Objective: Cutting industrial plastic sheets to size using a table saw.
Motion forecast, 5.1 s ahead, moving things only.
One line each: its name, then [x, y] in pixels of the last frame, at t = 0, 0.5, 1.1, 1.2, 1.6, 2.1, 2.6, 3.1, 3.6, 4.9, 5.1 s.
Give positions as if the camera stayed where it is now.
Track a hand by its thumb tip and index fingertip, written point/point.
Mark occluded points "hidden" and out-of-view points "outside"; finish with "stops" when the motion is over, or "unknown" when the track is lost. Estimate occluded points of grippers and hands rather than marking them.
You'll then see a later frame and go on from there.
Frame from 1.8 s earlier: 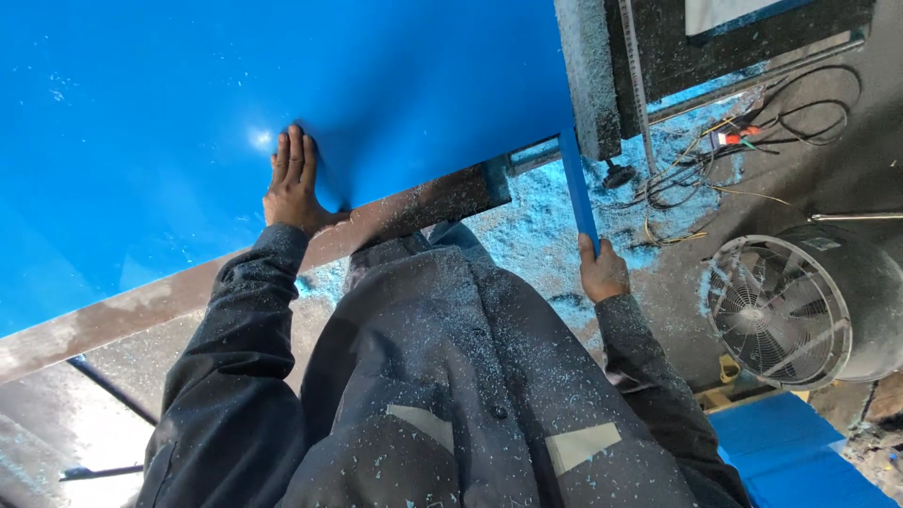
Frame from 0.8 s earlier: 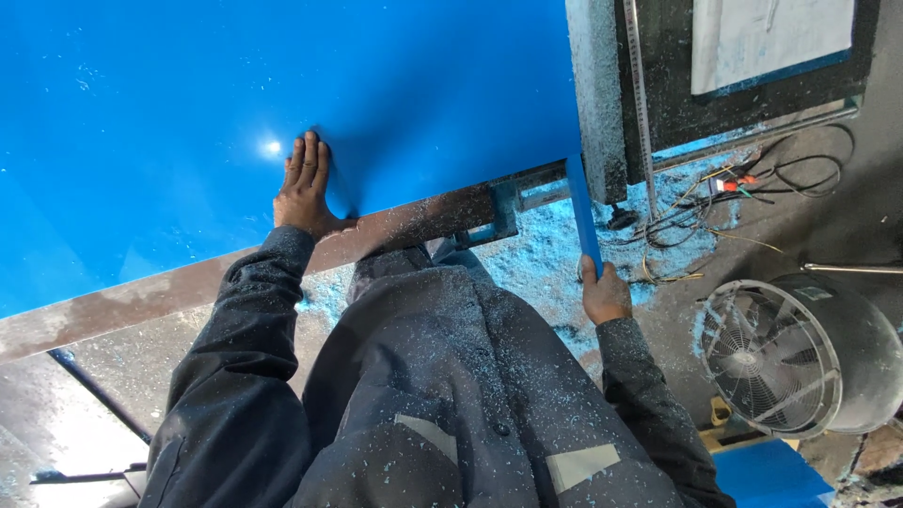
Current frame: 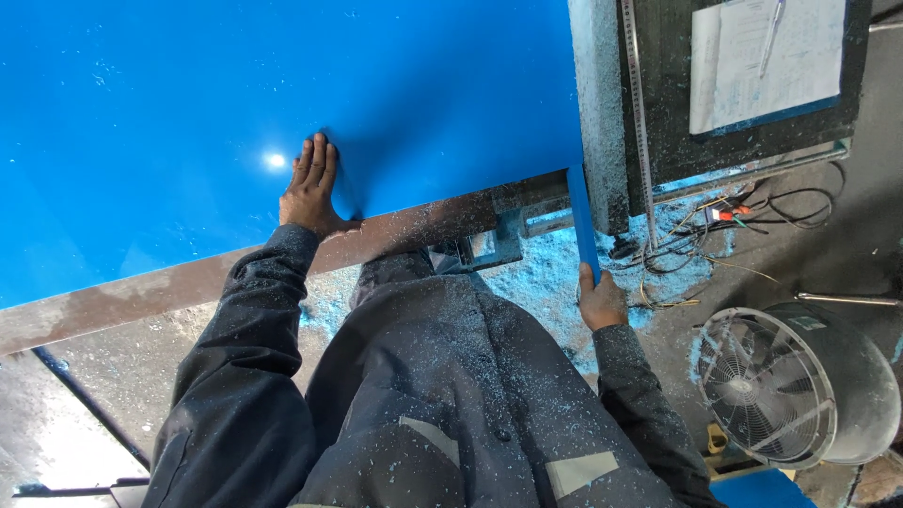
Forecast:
large blue plastic sheet: [261, 99] [268, 90] [266, 65] [267, 65] [245, 55] [232, 28] outside outside outside outside outside
blue plastic push stick: [583, 229] [586, 211] [582, 179] [582, 175] [581, 164] [579, 137] [577, 108] [577, 92] [569, 65] outside outside
rusty metal sliding saw table: [198, 282] [195, 265] [182, 244] [180, 243] [172, 233] [161, 211] [151, 184] [139, 169] [125, 148] [62, 67] [56, 51]
left hand: [359, 231]/[331, 146] [353, 211]/[321, 122] [348, 184]/[309, 89] [348, 181]/[309, 86] [343, 172]/[307, 76] [334, 148]/[293, 45] [325, 117]/[283, 7] [319, 104]/outside [307, 77]/outside outside outside
right hand: [584, 269]/[594, 279] [586, 250]/[594, 267] [580, 223]/[589, 239] [579, 221]/[588, 238] [580, 212]/[589, 230] [578, 183]/[588, 204] [575, 152]/[587, 178] [575, 140]/[592, 162] [569, 112]/[589, 133] [553, 21]/[577, 52] [550, 2]/[574, 35]

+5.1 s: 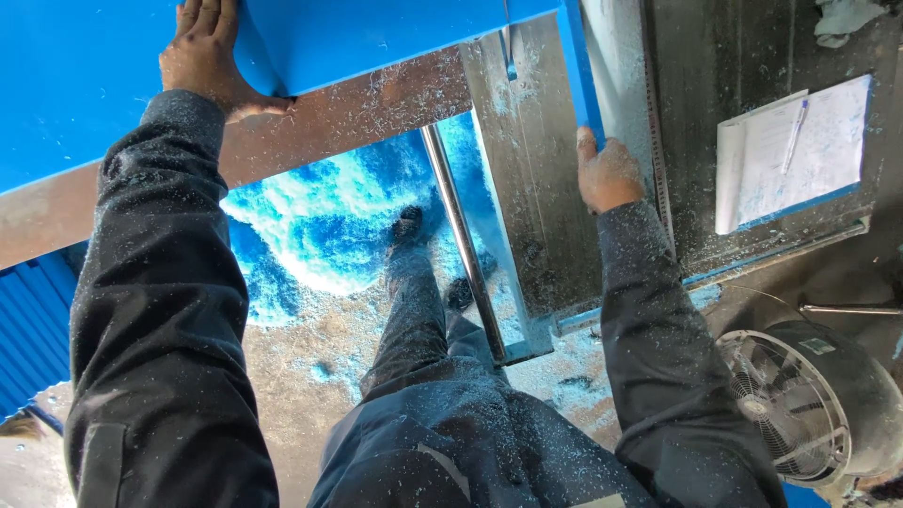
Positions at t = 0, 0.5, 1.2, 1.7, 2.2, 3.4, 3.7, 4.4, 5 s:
large blue plastic sheet: [141, 28] outside outside outside [167, 41] [202, 21] [236, 26] [244, 67] [241, 93]
blue plastic push stick: [581, 80] outside [439, 242] [257, 121] [274, 158] [300, 166] [309, 157] [376, 130] [397, 151]
rusty metal sliding saw table: [78, 205] [48, 202] outside outside [6, 315] [59, 282] [85, 268] [156, 306] [178, 321]
left hand: [283, 109]/outside [268, 112]/outside [207, 96]/[154, 1] [179, 76]/[150, 15] outside outside outside outside [42, 80]/outside
right hand: [583, 132]/[604, 152] [601, 23]/[619, 60] [433, 299]/[433, 310] [238, 194]/[267, 193] [222, 187]/[274, 199] [227, 180]/[297, 194] [252, 196]/[313, 206] [384, 177]/[410, 154] [398, 195]/[424, 167]

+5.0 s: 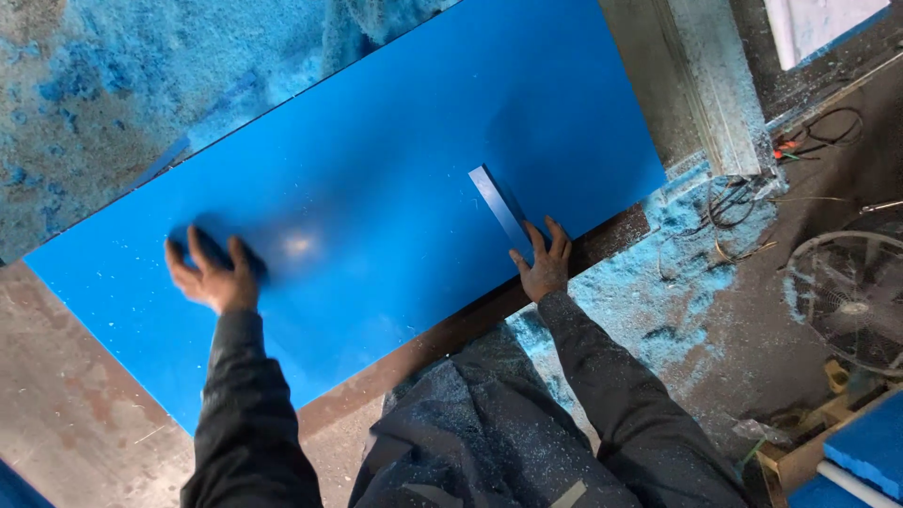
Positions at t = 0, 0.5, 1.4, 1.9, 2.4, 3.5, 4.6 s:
large blue plastic sheet: [370, 205] [438, 231] [488, 223] [493, 223] [495, 221] [506, 206] [481, 171]
blue plastic push stick: [502, 214] [560, 257] [601, 245] [607, 243] [612, 240] [613, 232] [650, 236]
rusty metal sliding saw table: [346, 402] [400, 434] stops
left hand: [238, 241]/[188, 230] [203, 346]/[172, 374] [247, 337]/[228, 353] [256, 326]/[230, 346] [259, 331]/[254, 322] [261, 323]/[241, 335] [325, 286]/[281, 298]
right hand: [512, 251]/[529, 222] [569, 291]/[586, 261] [614, 283]/[630, 251] [618, 280]/[635, 249] [622, 278]/[639, 245] [621, 273]/[640, 240] [643, 278]/[655, 266]

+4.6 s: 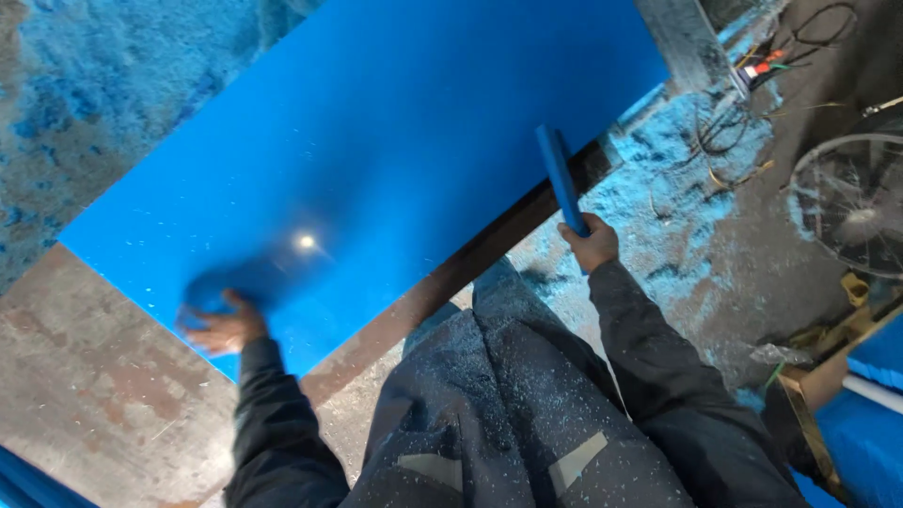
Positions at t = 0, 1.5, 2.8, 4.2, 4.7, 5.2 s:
large blue plastic sheet: [374, 141] [319, 181] [332, 177] [321, 173] [319, 162] [310, 155]
blue plastic push stick: [562, 181] [634, 152] [632, 137] [628, 127] [621, 112] [608, 93]
rusty metal sliding saw table: [353, 360] [414, 313] [426, 286] [412, 283] [404, 260] [386, 232]
left hand: [235, 284]/[188, 301] [464, 226]/[418, 163] [460, 215]/[413, 152] [455, 204]/[405, 140] [447, 193]/[396, 127] [430, 179]/[377, 111]
right hand: [560, 226]/[575, 212] [653, 192]/[669, 194] [653, 182]/[671, 178] [647, 168]/[669, 155] [640, 157]/[663, 143] [626, 139]/[643, 136]

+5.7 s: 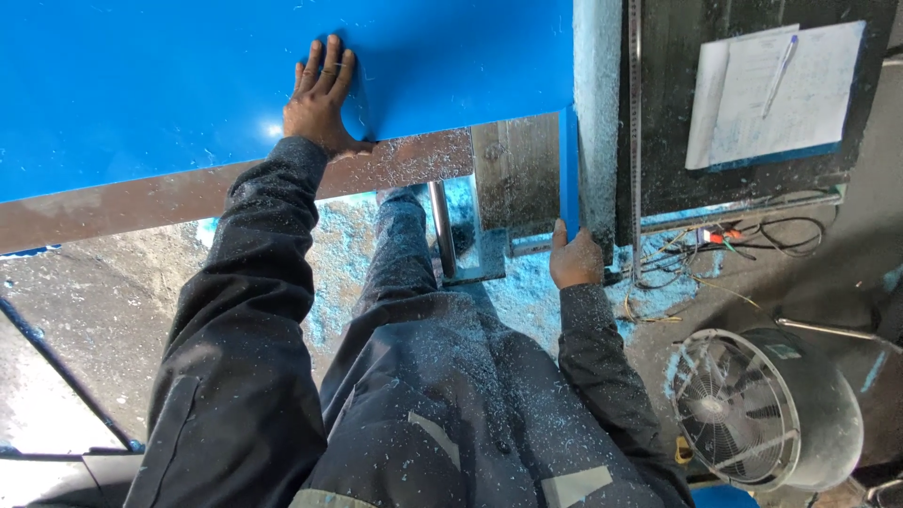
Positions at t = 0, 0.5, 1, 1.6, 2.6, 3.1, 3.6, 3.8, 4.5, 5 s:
large blue plastic sheet: [254, 49] [245, 20] outside outside outside outside outside outside outside outside
blue plastic push stick: [569, 175] [565, 155] [562, 126] [561, 85] outside outside outside [520, 94] [241, 61] [230, 47]
rusty metal sliding saw table: [190, 196] [185, 173] [173, 149] [154, 106] [111, 19] outside outside outside outside [62, 147]
left hand: [369, 151]/[352, 51] [361, 131]/[344, 25] [353, 108]/outside [347, 63]/outside outside outside outside outside outside outside
right hand: [559, 226]/[572, 236] [555, 206]/[571, 218] [554, 181]/[573, 192] [552, 143]/[571, 155] [553, 62]/[572, 85] outside/[597, 13] [563, 71]/[559, 109] [502, 164]/[499, 187] [237, 134]/[254, 155] [207, 105]/[252, 111]

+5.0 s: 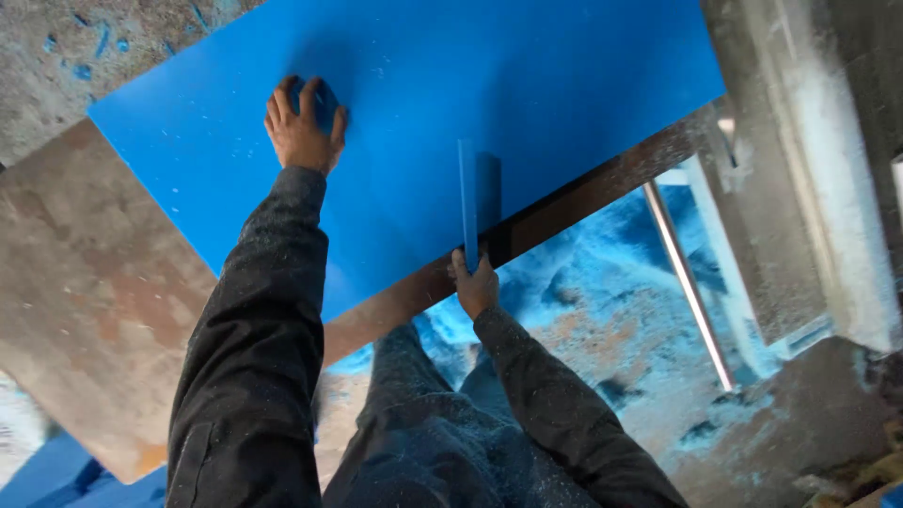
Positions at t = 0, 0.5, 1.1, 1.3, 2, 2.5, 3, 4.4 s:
large blue plastic sheet: [416, 120] [437, 135] [449, 122] [459, 124] [499, 162] [566, 202] [532, 203] [553, 232]
blue plastic push stick: [470, 206] [505, 232] [514, 240] [521, 247] [659, 273] [709, 298] [734, 299] [734, 299]
rusty metal sliding saw table: [353, 332] [345, 369] [345, 367] [350, 368] [424, 390] [480, 425] [489, 412] [466, 425]
left hand: [342, 112]/[318, 79] [334, 33]/[302, 1] [342, 22]/[324, 12] [353, 18]/[333, 4] [346, 39]/[333, 25] [420, 134]/[395, 129] [438, 136]/[414, 133] [339, 293]/[298, 309]
right hand: [455, 261]/[477, 248] [462, 273]/[492, 270] [456, 276]/[477, 270] [463, 277]/[485, 272] [584, 281]/[597, 268] [613, 299]/[633, 285] [656, 281]/[673, 262] [752, 286]/[752, 291]

